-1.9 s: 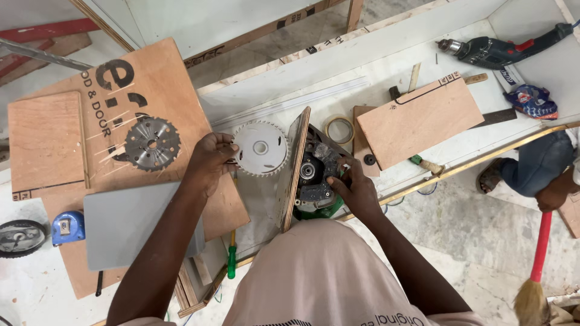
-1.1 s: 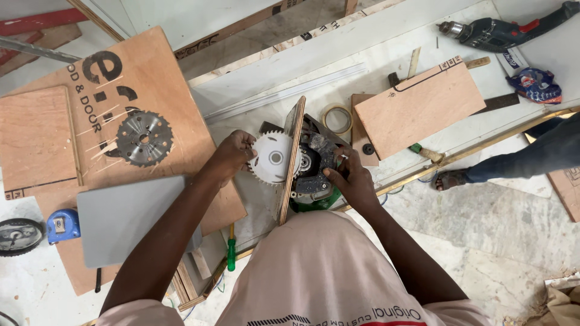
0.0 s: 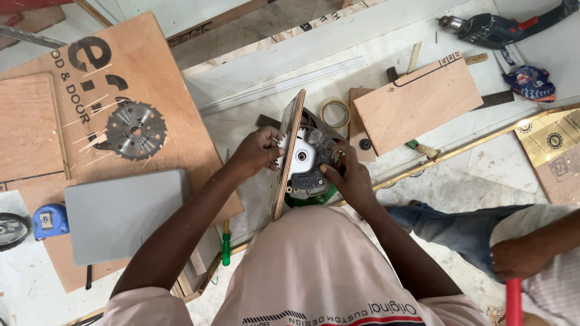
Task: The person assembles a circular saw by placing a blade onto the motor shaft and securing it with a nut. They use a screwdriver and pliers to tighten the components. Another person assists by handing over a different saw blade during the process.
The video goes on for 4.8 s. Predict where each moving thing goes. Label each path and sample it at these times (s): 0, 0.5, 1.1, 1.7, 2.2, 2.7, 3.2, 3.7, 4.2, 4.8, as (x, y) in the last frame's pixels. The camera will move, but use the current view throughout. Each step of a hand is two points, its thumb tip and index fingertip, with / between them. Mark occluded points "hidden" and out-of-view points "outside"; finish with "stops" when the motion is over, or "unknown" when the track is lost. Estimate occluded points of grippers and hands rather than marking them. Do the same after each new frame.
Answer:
white circular saw blade: (300, 156) (299, 156) (299, 157) (301, 157) (303, 162) (306, 169) (302, 163) (305, 157) stops
green circular saw with plywood base: (309, 162) (308, 162) (308, 162) (309, 163) (311, 167) (317, 172) (310, 168) (311, 163) stops
left hand: (283, 150)/(283, 140) (282, 150)/(281, 140) (285, 152)/(282, 139) (288, 148)/(283, 139) (291, 150)/(279, 137) (211, 182)/(193, 161) (72, 228)/(48, 226) (151, 192)/(130, 176) (279, 187)/(259, 157) (289, 193)/(274, 164)
right hand: (323, 168)/(337, 147) (317, 177)/(311, 162) (310, 185)/(303, 163) (311, 179)/(305, 161) (316, 177)/(313, 167) (318, 176)/(316, 163) (311, 172)/(307, 157) (338, 150)/(333, 145) (405, 154)/(398, 147) (366, 149)/(377, 140)

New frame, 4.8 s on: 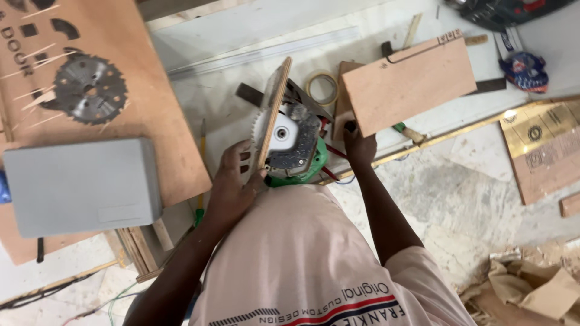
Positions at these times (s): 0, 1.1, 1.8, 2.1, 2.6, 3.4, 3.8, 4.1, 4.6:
black flange nut: (351, 127) (301, 137) stops
left hand: (263, 172)/(247, 141) (269, 169)/(248, 143) (269, 169)/(252, 142) (271, 171)/(264, 151) (266, 163)/(262, 143) (263, 132)/(264, 132) (264, 132)/(265, 135) (263, 133)/(266, 135) (251, 127)/(256, 129)
right hand: (344, 131)/(356, 122) (299, 149)/(304, 131) (300, 152)/(309, 135) stops

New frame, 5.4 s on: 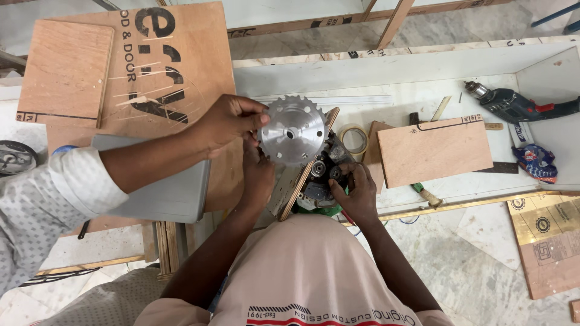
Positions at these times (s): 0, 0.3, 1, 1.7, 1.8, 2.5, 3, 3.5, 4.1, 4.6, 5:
white circular saw blade: hidden hidden hidden hidden hidden (280, 134) (287, 136) (288, 139) (289, 146) (289, 152) (293, 158)
black flange nut: (335, 172) (335, 173) (335, 172) (336, 172) (337, 173) (342, 191) (341, 188) (340, 188) (340, 189) (379, 147) (356, 177)
green circular saw with plywood base: (318, 176) (317, 178) (318, 178) (319, 181) (320, 182) (323, 188) (318, 173) stops
left hand: (272, 152)/(264, 126) (265, 153)/(263, 145) (267, 154)/(263, 141) (281, 145)/(277, 128) (271, 130)/(281, 111) (307, 159)/(301, 138) (276, 149)/(264, 133) (272, 150)/(266, 136) (272, 154)/(268, 139) (268, 157)/(268, 143) (271, 160)/(271, 145)
right hand: (331, 182)/(342, 171) (331, 182)/(342, 171) (332, 182)/(343, 170) (333, 181)/(344, 169) (333, 183)/(344, 171) (343, 203)/(338, 190) (333, 195)/(335, 184) (333, 196)/(335, 184) (333, 197)/(334, 185) (370, 164)/(368, 157) (359, 187)/(353, 176)

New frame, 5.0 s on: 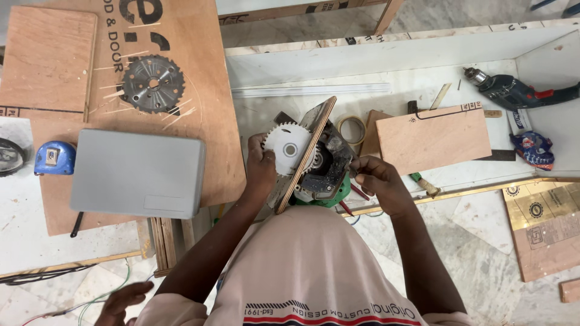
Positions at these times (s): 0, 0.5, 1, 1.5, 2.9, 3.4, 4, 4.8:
white circular saw blade: (290, 149) (315, 155) (317, 156) (319, 157) (305, 159) (292, 151) (141, 176) (108, 233)
green circular saw with plywood base: (318, 166) (320, 164) (320, 164) (321, 165) (337, 162) (323, 175) (328, 187) (336, 188)
left hand: (268, 151)/(267, 137) (297, 155)/(298, 142) (298, 154)/(297, 139) (301, 155)/(299, 138) (288, 148)/(288, 143) (274, 138)/(270, 132) (183, 183)/(178, 192) (158, 222)/(160, 242)
right hand: (358, 179)/(352, 168) (350, 179)/(347, 170) (349, 179)/(347, 169) (345, 181)/(346, 171) (348, 170)/(349, 158) (333, 188)/(333, 175) (339, 195)/(341, 182) (339, 183)/(342, 171)

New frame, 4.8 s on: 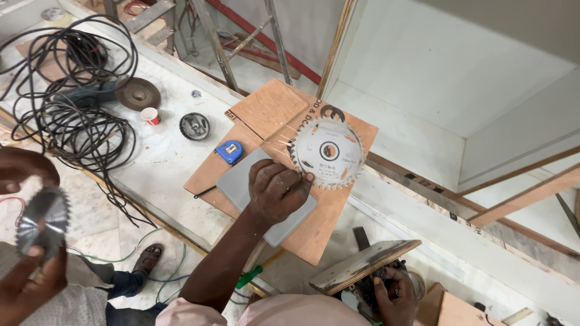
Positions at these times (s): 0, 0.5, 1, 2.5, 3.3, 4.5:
white circular saw blade: (329, 151) (326, 168) (374, 130) (320, 140) (321, 129) (321, 129)
shiny silver saw blade: (43, 225) (43, 225) (43, 225) (43, 225) (43, 225) (358, 202)
black flange nut: hidden hidden hidden (358, 249) (361, 242) (379, 244)
green circular saw with plywood base: (373, 281) hidden hidden (347, 255) (351, 250) (357, 248)
left hand: (311, 174)/(305, 184) (310, 195)/(305, 198) (350, 149)/(340, 149) (307, 138)/(305, 134) (320, 186)/(329, 184) (332, 191)/(332, 191)

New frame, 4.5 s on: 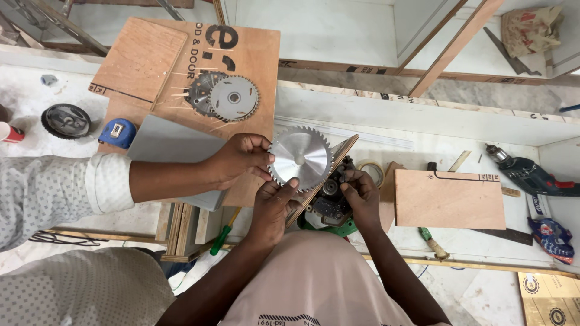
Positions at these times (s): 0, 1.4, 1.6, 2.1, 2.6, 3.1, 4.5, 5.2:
shiny silver saw blade: (300, 158) (318, 174) (304, 158) (309, 158) (316, 164) (327, 176) (333, 178) (329, 182)
black flange nut: (343, 178) (348, 190) (350, 188) (355, 185) (357, 185) (358, 187) (348, 192) (335, 184)
left hand: (274, 158)/(274, 157) (293, 171)/(300, 160) (289, 159)/(289, 145) (297, 149)/(299, 135) (309, 154)/(312, 145) (318, 166)/(320, 158) (321, 169)/(324, 154) (317, 177)/(318, 163)
right hand: (343, 185)/(346, 176) (350, 193)/(346, 187) (352, 193)/(350, 186) (357, 192)/(356, 185) (358, 191)/(357, 184) (358, 192)/(358, 185) (345, 201)/(355, 188) (333, 193)/(338, 176)

